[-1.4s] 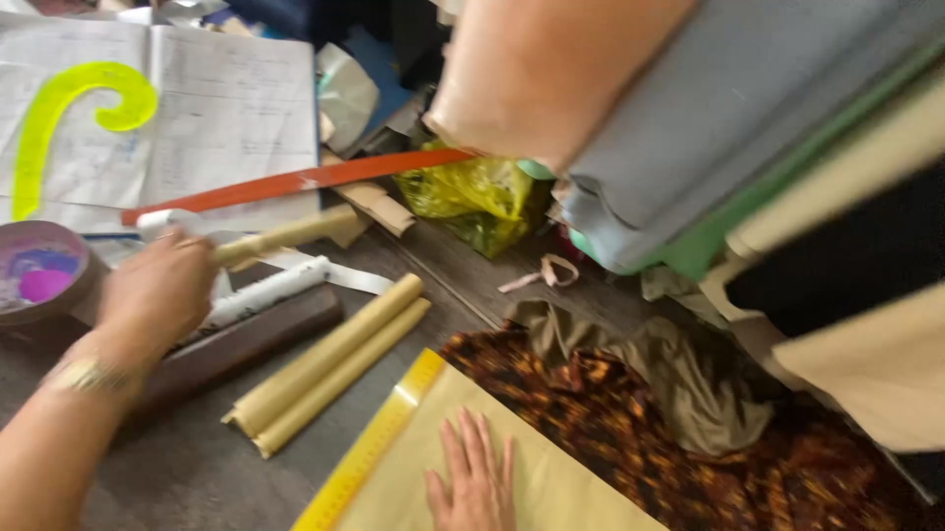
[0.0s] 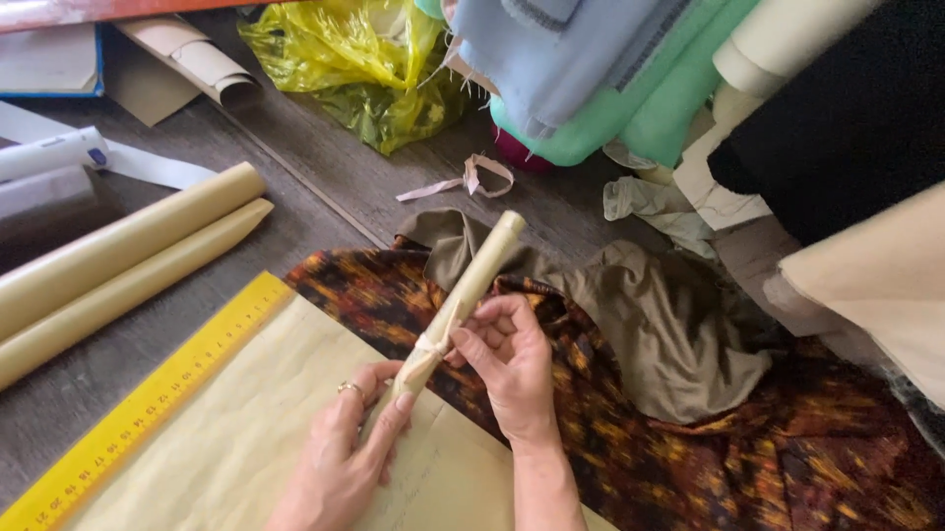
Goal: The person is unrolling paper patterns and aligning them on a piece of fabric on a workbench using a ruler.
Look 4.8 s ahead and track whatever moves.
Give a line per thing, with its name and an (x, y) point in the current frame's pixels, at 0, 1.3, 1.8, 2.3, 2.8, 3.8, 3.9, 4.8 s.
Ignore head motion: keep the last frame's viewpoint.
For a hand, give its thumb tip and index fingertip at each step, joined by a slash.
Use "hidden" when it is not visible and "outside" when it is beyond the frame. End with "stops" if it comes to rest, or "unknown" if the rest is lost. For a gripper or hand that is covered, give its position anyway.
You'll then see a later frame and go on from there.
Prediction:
tan paper pattern roll with handwritten measurements: (447, 324) (419, 320) (393, 310) (404, 312) (450, 316) (414, 368) (413, 365) (409, 356)
cream fabric tie string: (433, 348) (406, 336) (404, 339) (545, 293) (689, 247) stops
left hand: (407, 396)/(417, 378) (395, 399)/(381, 370) (364, 401)/(352, 369) (366, 393)/(380, 360) (409, 412)/(411, 418) (375, 398)/(363, 355) (372, 401)/(369, 353) (386, 420)/(375, 326)
right hand: (454, 335)/(477, 321) (416, 357)/(426, 344) (434, 360)/(434, 366) (492, 324)/(481, 277) (423, 368)/(434, 353) (418, 387)/(414, 326) (421, 386)/(414, 325) (418, 400)/(410, 322)

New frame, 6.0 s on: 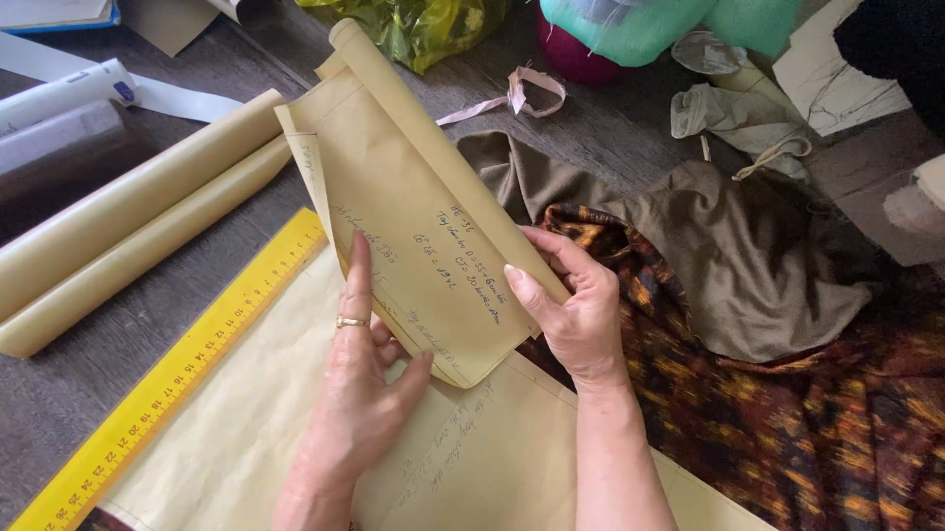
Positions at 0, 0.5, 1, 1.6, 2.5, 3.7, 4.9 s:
tan paper pattern roll with handwritten measurements: (419, 221) (425, 234) (440, 244) (438, 204) (442, 217) (445, 286) (402, 395)
left hand: (436, 351)/(360, 238) (441, 363)/(370, 242) (426, 370)/(369, 252) (388, 318)/(374, 262) (380, 330)/(376, 285) (324, 325)/(262, 256) (268, 318)/(210, 286)
right hand: (511, 271)/(514, 234) (507, 272)/(508, 238) (508, 270)/(511, 238) (526, 257)/(537, 260) (568, 248)/(568, 227) (599, 263)/(578, 248) (517, 320)/(518, 305)

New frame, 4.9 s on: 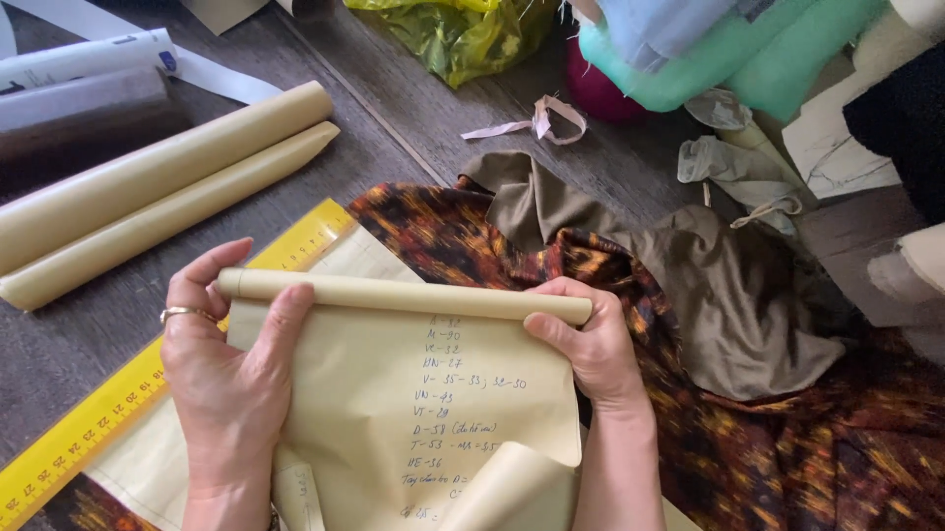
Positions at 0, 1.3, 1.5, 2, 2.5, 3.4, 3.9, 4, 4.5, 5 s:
tan paper pattern roll with handwritten measurements: (413, 376) (416, 369) (420, 343) (426, 317) (441, 271) (445, 295) stops
left hand: (298, 285)/(245, 247) (316, 296)/(275, 292) (343, 310)/(271, 255) (362, 338)/(274, 222) (413, 400)/(366, 241) (402, 444)/(368, 278) stops
right hand: (528, 319)/(528, 307) (519, 313)/(522, 280) (533, 299)/(541, 269) (548, 287)/(560, 257) (578, 268)/(597, 244) (568, 266)/(586, 244) stops

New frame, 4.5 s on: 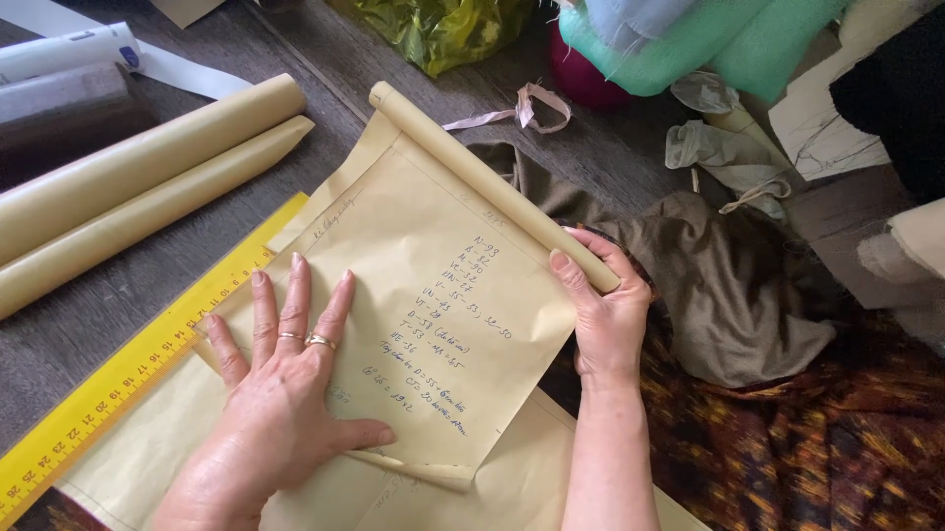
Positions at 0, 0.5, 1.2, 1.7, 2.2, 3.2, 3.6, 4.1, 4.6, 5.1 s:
tan paper pattern roll with handwritten measurements: (425, 291) (425, 291) (425, 291) (427, 290) (434, 291) (447, 302) (448, 301) (439, 307) (414, 307) (410, 255)
left hand: (390, 443)/(348, 277) (389, 443)/(347, 277) (390, 443)/(348, 276) (390, 442)/(346, 276) (394, 441)/(352, 274) (395, 439)/(359, 281) (396, 440)/(359, 282) (400, 439)/(359, 281) (400, 437)/(356, 282) (391, 382)/(329, 253)
right hand: (553, 256)/(568, 235) (553, 256)/(568, 235) (553, 256)/(568, 235) (559, 255)/(573, 238) (569, 252)/(579, 242) (614, 237)/(598, 241) (615, 241)/(600, 257) (585, 248)/(587, 236) (536, 267)/(549, 246) (565, 256)/(555, 269)

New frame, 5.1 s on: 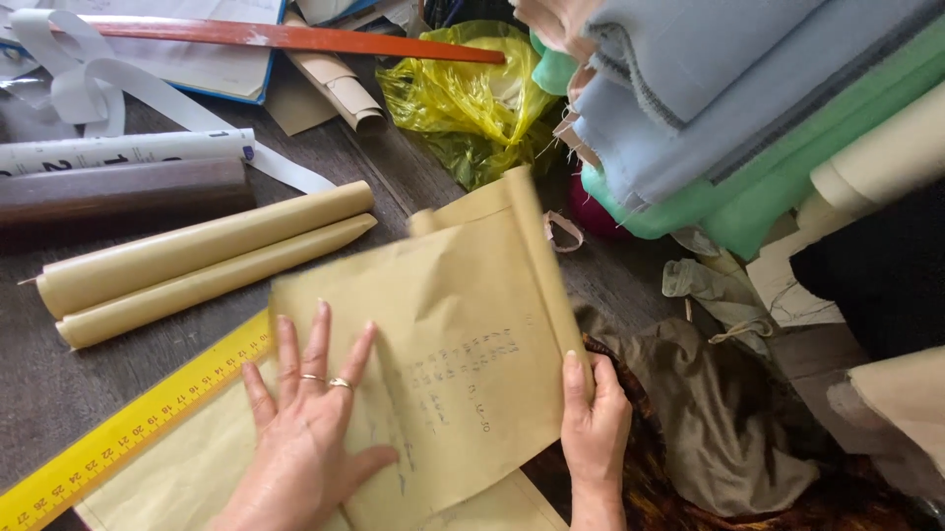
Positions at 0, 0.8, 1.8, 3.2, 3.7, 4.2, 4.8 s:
tan paper pattern roll with handwritten measurements: (436, 339) (445, 338) (428, 327) (208, 528) (319, 495) (301, 515) outside
left hand: (395, 459)/(369, 327) (314, 367)/(303, 314) (292, 417)/(290, 304) outside (182, 450)/(200, 392) (148, 449)/(275, 433) (148, 463)/(237, 416)
right hand: (572, 360)/(562, 370) (569, 361)/(575, 362) (556, 355)/(557, 364) outside outside outside outside

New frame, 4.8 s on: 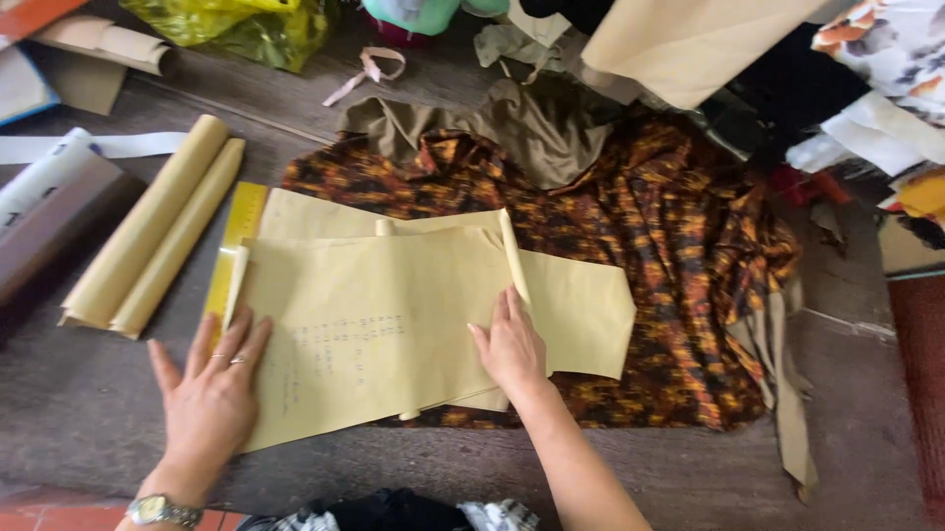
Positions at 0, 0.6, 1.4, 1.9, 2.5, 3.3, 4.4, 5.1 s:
left hand: (242, 372)/(266, 324) (239, 375)/(244, 325) (232, 380)/(242, 295) (234, 384)/(240, 296) (236, 385)/(245, 294) (235, 383)/(245, 295) (235, 386)/(245, 305) (232, 385)/(246, 304)
right hand: (469, 326)/(503, 292) (492, 335)/(533, 289) (492, 342)/(532, 290) stops

